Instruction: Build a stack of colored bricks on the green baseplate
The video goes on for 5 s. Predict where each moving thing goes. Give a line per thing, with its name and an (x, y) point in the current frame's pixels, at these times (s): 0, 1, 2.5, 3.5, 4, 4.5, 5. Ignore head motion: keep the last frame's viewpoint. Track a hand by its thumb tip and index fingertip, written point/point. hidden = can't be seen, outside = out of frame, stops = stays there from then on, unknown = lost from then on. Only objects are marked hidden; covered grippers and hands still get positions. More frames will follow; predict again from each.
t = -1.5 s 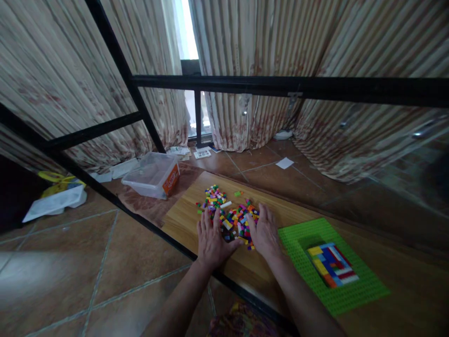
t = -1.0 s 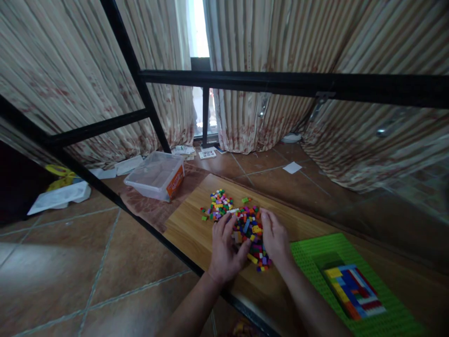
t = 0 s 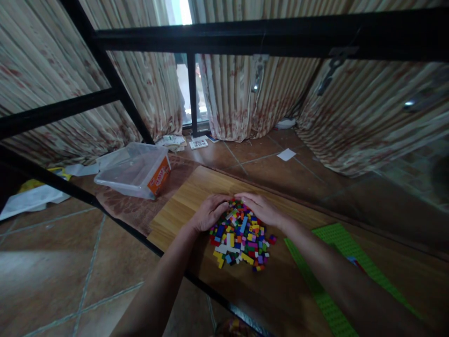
small green brick: hidden (260, 215) (387, 300) (370, 283) (372, 284) (369, 283) (357, 280)
long light blue brick: (243, 225) (252, 233) stops
left hand: (229, 204)/(235, 201) (225, 253)/(219, 220) (227, 280)/(221, 259) (226, 277)/(221, 262) stops
right hand: (241, 199)/(232, 199) (261, 218)/(252, 212) (381, 298)/(375, 283) (363, 284)/(362, 268) (365, 284)/(374, 281) (374, 289)/(368, 286) (362, 282)/(359, 281)

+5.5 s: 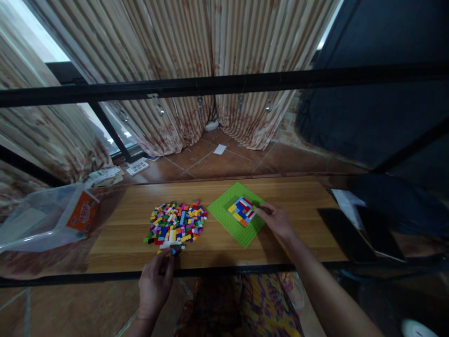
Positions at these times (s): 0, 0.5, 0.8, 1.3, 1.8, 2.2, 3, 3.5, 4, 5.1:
green baseplate with brick stack: (241, 213) (241, 213) (241, 214) (242, 214) (255, 223) (239, 223) stops
small yellow brick: hidden hidden hidden hidden hidden hidden hidden (228, 221) (246, 211) (255, 207)
left hand: (172, 259)/(170, 252) (172, 260)/(171, 252) (173, 261)/(172, 253) (181, 261)/(173, 251) (184, 253)/(177, 255) (181, 257)/(177, 253) (140, 234)/(136, 230) stops
right hand: (257, 208)/(258, 208) (245, 208)/(248, 202) (239, 214)/(245, 199) (246, 211)/(245, 201) (259, 216)/(250, 206) (246, 216)/(233, 207) (190, 241)/(184, 244) (232, 223)/(225, 220) (249, 210)/(246, 212) (254, 207)/(253, 206)

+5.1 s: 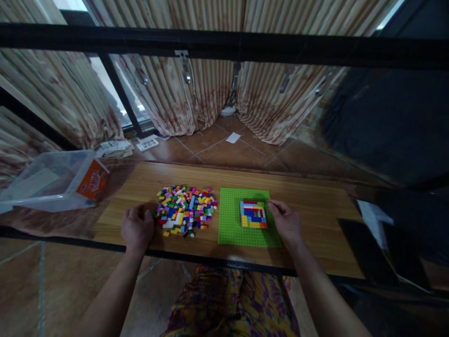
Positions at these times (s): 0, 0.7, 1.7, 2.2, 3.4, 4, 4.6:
small yellow brick: (269, 204) (258, 212) stops
long light blue brick: (192, 202) (192, 202) (192, 202) (192, 202) (192, 205) (190, 209) (198, 211)
right hand: (269, 204)/(266, 203) (257, 203)/(258, 201) (237, 237)/(232, 234) (190, 251)/(186, 254) (191, 208)/(188, 199) (194, 207)/(188, 206) (201, 214)/(198, 214)

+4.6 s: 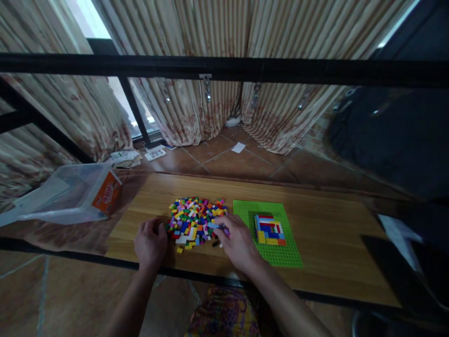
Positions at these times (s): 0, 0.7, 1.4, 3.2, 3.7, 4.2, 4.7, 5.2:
long light blue brick: (213, 226) (281, 227) stops
right hand: (217, 229)/(214, 228) (283, 228)/(280, 227) (278, 228)/(278, 226) unknown

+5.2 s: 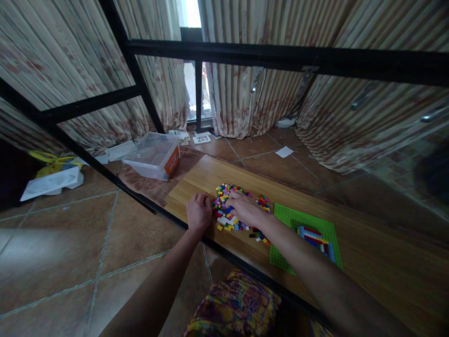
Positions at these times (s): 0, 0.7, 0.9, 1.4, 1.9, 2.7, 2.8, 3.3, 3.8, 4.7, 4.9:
dark blue brick: hidden (273, 228) (321, 248) (332, 243) (330, 242) (332, 242) (331, 243) (332, 245) (325, 245) stops
right hand: (231, 210)/(227, 211) (270, 234)/(264, 224) (320, 257)/(315, 247) (328, 248)/(323, 244) (326, 248)/(323, 245) (324, 248)/(322, 246) (325, 248)/(321, 246) (326, 250)/(329, 247) (329, 239)/(326, 242) (332, 244)/(325, 245) (342, 251)/(346, 247)

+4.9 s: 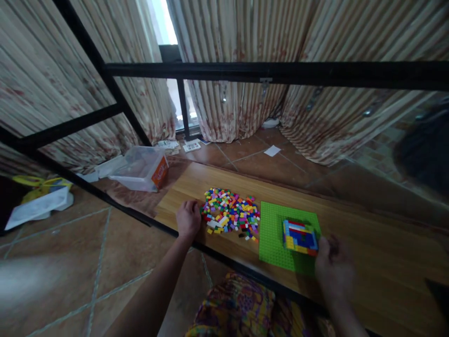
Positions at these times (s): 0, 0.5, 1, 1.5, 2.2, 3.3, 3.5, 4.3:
red brick: hidden hidden hidden (228, 216) (234, 259) (234, 249) (244, 258) (302, 236)
left hand: (196, 205)/(199, 203) (194, 208)/(199, 203) (194, 208)/(199, 204) (195, 204)/(197, 203) (236, 256)/(236, 257) (232, 241)/(235, 243) (243, 249)/(243, 252) (259, 259)/(253, 255)
right hand: (323, 239)/(329, 235) (228, 238)/(223, 234) (207, 220)/(207, 217) (227, 219)/(229, 217) (235, 260)/(237, 262) (235, 254)/(228, 241) (244, 263)/(237, 252) (304, 241)/(301, 232)

